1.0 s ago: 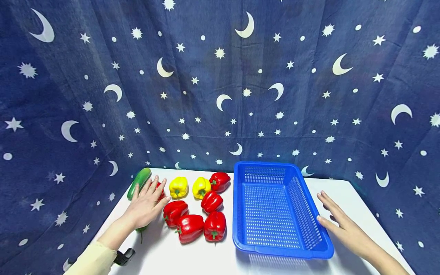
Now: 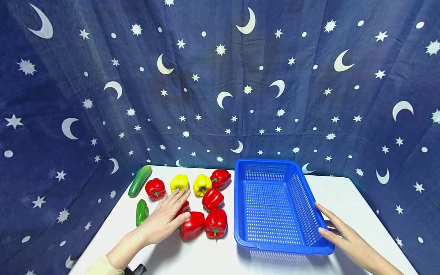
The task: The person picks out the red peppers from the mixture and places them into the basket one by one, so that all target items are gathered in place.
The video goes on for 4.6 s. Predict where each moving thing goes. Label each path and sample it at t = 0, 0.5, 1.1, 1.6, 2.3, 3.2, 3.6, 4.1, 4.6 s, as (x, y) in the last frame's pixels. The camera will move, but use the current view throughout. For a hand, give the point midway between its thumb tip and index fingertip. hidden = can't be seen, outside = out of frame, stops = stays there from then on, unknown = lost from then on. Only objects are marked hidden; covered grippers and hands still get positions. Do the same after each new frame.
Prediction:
red bell pepper: (181, 208) (181, 208) (181, 208) (181, 208) (181, 208) (175, 210) (172, 212) stops
left hand: (190, 204) (204, 221) (206, 228) (183, 212) (174, 207) stops
right hand: (320, 217) (321, 225) (323, 234) stops

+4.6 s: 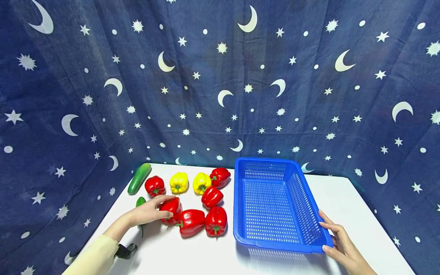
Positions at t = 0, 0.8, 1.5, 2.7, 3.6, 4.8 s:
red bell pepper: (170, 211) (164, 212) (164, 212) (165, 211) (166, 211) (238, 172)
left hand: (174, 207) (167, 207) (167, 208) (165, 209) (166, 208) (238, 170)

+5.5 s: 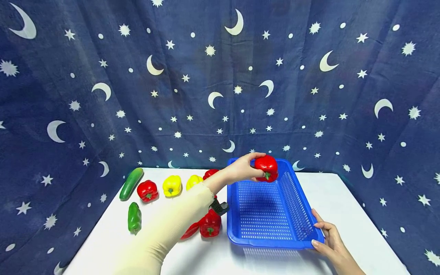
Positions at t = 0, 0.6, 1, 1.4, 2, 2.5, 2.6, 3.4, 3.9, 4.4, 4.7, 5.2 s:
red bell pepper: (266, 169) (284, 169) (279, 172) (274, 180) stops
left hand: (268, 166) (285, 167) (280, 168) (276, 178) (275, 184) (272, 183) (272, 183) (273, 180) (271, 175) (279, 169) (279, 168) (272, 168)

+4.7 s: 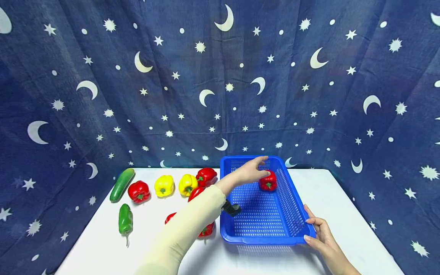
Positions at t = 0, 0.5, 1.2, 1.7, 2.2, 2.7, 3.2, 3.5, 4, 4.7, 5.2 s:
large red bell pepper: (173, 221) (173, 221) (173, 221) (173, 221) (173, 221) (173, 221) (177, 226) (175, 225) (164, 219) stops
left hand: (271, 166) (264, 166) (233, 162) (207, 177) (189, 204) (183, 219) (181, 221) (178, 218) (169, 212) (167, 212) (168, 215)

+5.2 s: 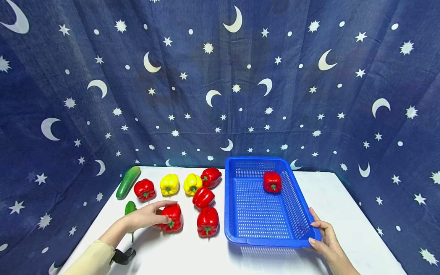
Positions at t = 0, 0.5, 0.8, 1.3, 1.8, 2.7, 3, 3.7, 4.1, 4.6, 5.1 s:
large red bell pepper: (171, 218) (173, 218) (173, 217) (173, 217) (173, 217) (173, 218) (173, 218) (172, 218) (172, 218) (177, 205) (194, 192)
left hand: (174, 214) (174, 214) (174, 215) (174, 215) (173, 215) (173, 216) (173, 216) (173, 216) (173, 216) (177, 202) (194, 189)

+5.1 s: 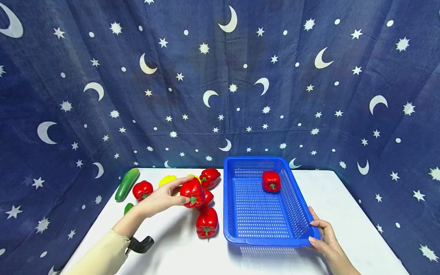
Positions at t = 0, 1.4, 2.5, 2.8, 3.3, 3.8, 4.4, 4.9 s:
large red bell pepper: (192, 192) (241, 177) (250, 169) (252, 166) (255, 170) (254, 174) (253, 177) (253, 180)
left hand: (192, 190) (242, 174) (253, 165) (254, 163) (258, 167) (257, 172) (257, 176) (256, 178)

